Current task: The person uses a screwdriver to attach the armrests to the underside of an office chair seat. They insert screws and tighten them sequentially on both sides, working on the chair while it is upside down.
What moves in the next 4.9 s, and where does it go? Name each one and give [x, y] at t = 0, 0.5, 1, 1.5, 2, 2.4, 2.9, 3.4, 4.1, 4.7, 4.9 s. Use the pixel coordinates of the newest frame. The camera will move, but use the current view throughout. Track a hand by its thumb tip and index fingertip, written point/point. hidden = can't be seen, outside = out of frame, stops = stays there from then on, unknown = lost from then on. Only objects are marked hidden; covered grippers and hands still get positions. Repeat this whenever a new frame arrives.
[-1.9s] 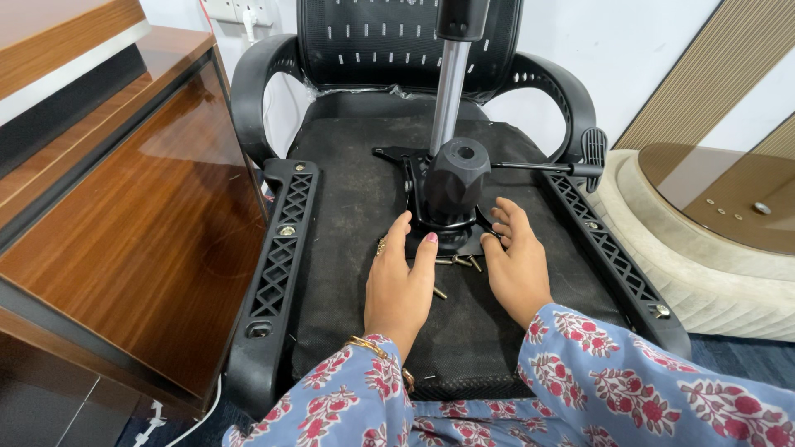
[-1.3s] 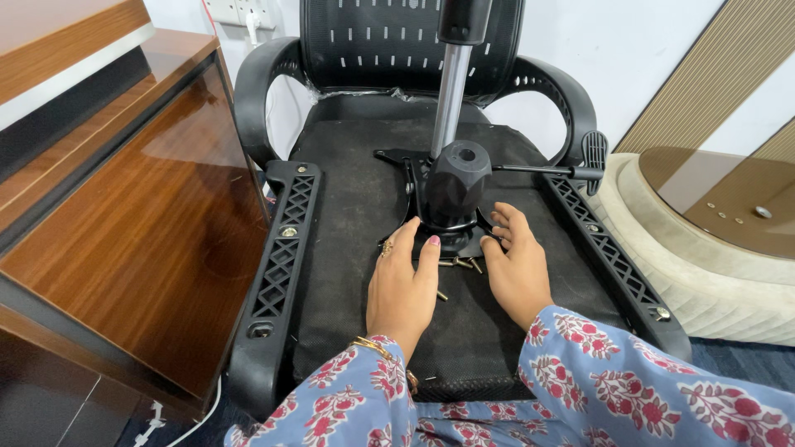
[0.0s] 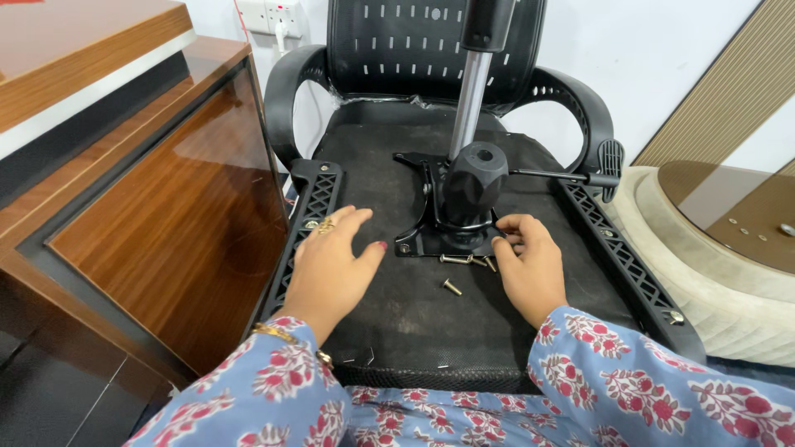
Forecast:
black-handled screwdriver: hidden hidden hidden hidden hidden hidden hidden hidden [394, 170] [467, 183] [458, 203]
short silver screw: hidden hidden outside outside outside outside outside [150, 315] [387, 313] [509, 311] [505, 325]
left hand: [379, 245]/[363, 213] [243, 222]/[224, 192] [9, 220]/outside outside outside outside outside outside [415, 147]/[386, 119] [444, 285]/[435, 266] [448, 282]/[442, 276]
right hand: [499, 239]/[502, 224] [429, 232]/[428, 227] [381, 233]/[384, 229] [234, 132]/[235, 133] [9, 70]/[27, 81] [21, 91]/[24, 84] [103, 91]/[107, 81] [265, 144]/[270, 125] [395, 223]/[405, 208] [473, 186]/[461, 213] [465, 198]/[452, 226]

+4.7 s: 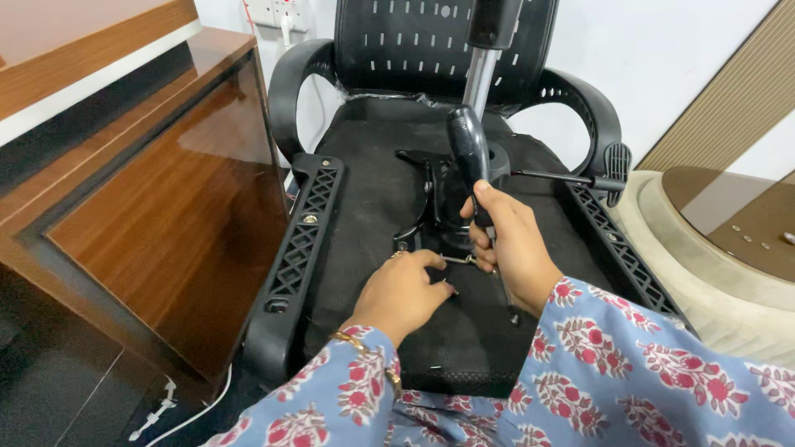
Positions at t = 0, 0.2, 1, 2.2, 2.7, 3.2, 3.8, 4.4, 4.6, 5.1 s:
black-handled screwdriver: [477, 186] [467, 207] [450, 200] [447, 219] [444, 218] [436, 221] [441, 220] [439, 220] [441, 221] [435, 217]
long silver screw: [452, 291] [450, 284] [428, 278] [413, 279] [418, 281] [394, 244] hidden hidden hidden [396, 244]
short silver screw: [514, 319] [510, 332] [498, 323] [503, 333] hidden hidden hidden hidden hidden hidden
left hand: [448, 290]/[439, 270] [452, 287]/[446, 280] [427, 263]/[421, 262] [407, 259]/[397, 235] [426, 268]/[406, 261] [391, 234]/[393, 225] [396, 242]/[393, 235] [404, 248]/[396, 244] [403, 246]/[396, 244] [399, 225]/[395, 219]
right hand: [483, 189]/[468, 217] [473, 201]/[458, 230] [456, 208]/[447, 227] [436, 238]/[440, 252] [437, 236]/[436, 248] [430, 242]/[434, 255] [435, 241]/[438, 256] [434, 243]/[437, 255] [435, 243]/[439, 257] [432, 235]/[435, 253]

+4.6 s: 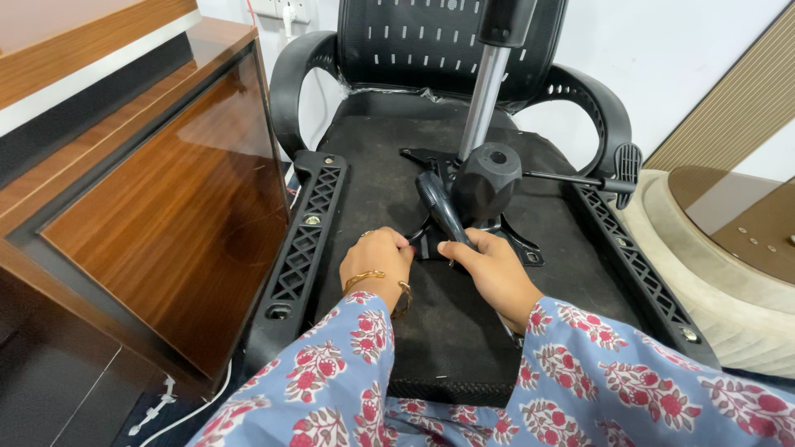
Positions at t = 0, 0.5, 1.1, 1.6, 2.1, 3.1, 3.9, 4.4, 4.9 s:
black-handled screwdriver: [452, 226] [446, 222] [337, 131] [330, 107] [326, 101] [331, 99] [372, 110] [367, 120] [407, 139]
short silver screw: hidden hidden [315, 240] hidden hidden hidden [295, 204] hidden hidden
left hand: [410, 249]/[403, 247] [406, 228]/[402, 221] [341, 106]/[325, 68] [336, 108]/[315, 61] [331, 107]/[310, 62] [322, 106]/[318, 68] [312, 216]/[309, 216] [299, 192]/[299, 185] [380, 225]/[378, 227]
right hand: [444, 247]/[448, 262] [441, 240]/[443, 257] [327, 163]/[335, 144] [325, 152]/[326, 136] [321, 154]/[321, 140] [318, 152]/[314, 128] [354, 124]/[355, 119] [349, 129]/[357, 141] [395, 147]/[400, 161]

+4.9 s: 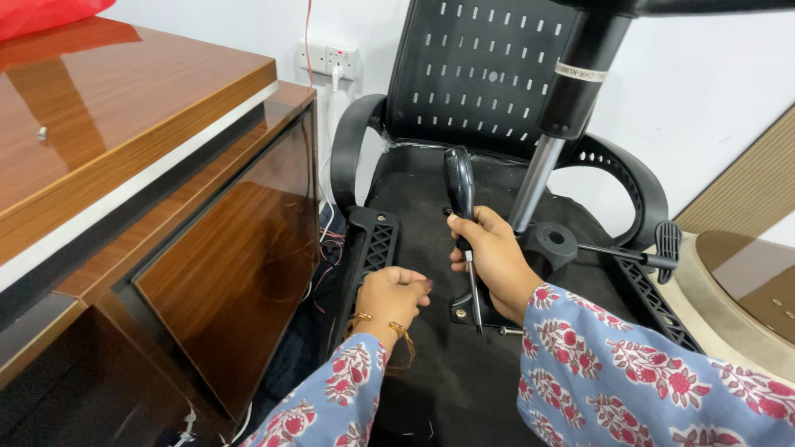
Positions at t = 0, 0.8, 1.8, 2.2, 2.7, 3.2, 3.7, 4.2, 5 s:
black-handled screwdriver: [463, 211] [445, 211] [410, 198] [409, 197] [399, 199] [395, 198] [387, 201] [388, 197] [395, 189]
left hand: [426, 284]/[423, 286] [373, 268]/[378, 255] [356, 250]/[358, 237] [356, 250]/[358, 236] [376, 238]/[379, 218] [390, 239]/[379, 230] [389, 233]/[380, 204] [400, 241]/[381, 222] [395, 231]/[395, 206]
right hand: [453, 218]/[455, 230] [429, 223]/[434, 231] [390, 215]/[399, 190] [389, 214]/[396, 186] [380, 222]/[382, 202] [373, 220]/[387, 197] [373, 227]/[389, 183] [374, 215]/[404, 181] [379, 200]/[391, 168]

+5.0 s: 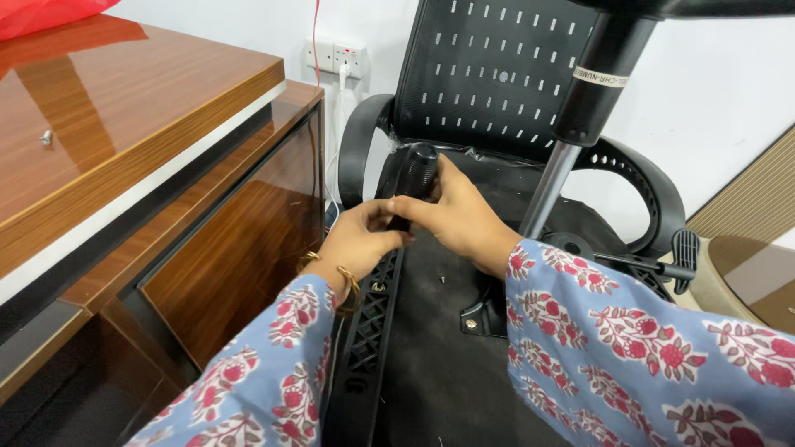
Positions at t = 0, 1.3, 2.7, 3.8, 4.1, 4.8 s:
black-handled screwdriver: [410, 192] [388, 186] [403, 189] [397, 183] [396, 184] [405, 185]
left hand: [410, 235]/[409, 209] [402, 212]/[398, 196] [418, 223]/[387, 202] [411, 212]/[386, 187] [409, 218]/[378, 197] [420, 212]/[405, 188]
right hand: [395, 204]/[406, 172] [389, 184]/[385, 167] [394, 186]/[399, 160] [399, 169]/[405, 136] [393, 182]/[397, 148] [394, 178]/[403, 142]

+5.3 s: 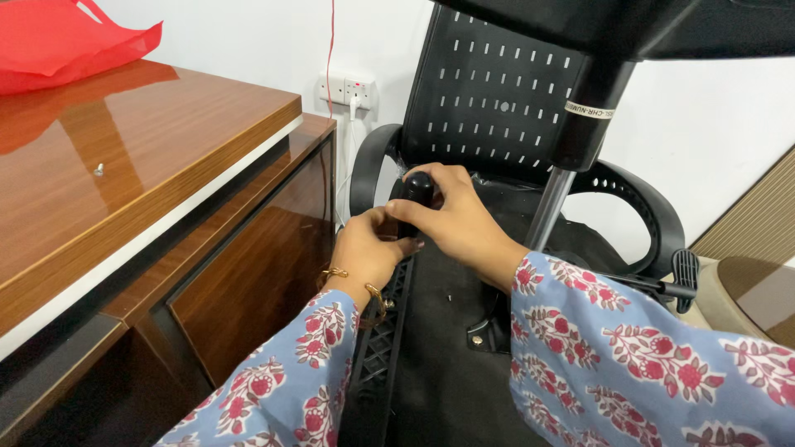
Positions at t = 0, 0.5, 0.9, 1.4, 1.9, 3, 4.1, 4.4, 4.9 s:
left hand: [414, 249]/[400, 226] [415, 246]/[397, 227] [415, 244]/[399, 221] [412, 246]/[394, 229] [414, 247]/[391, 228] [413, 237]/[407, 209] [411, 251]/[388, 216] [418, 250]/[403, 228] [418, 250]/[398, 224]
right hand: [398, 208]/[410, 180] [400, 212]/[410, 183] [400, 213]/[407, 183] [403, 212]/[413, 177] [405, 206]/[417, 167] [415, 197]/[411, 167] [406, 206]/[418, 165] [399, 206]/[408, 177] [399, 207]/[425, 171]

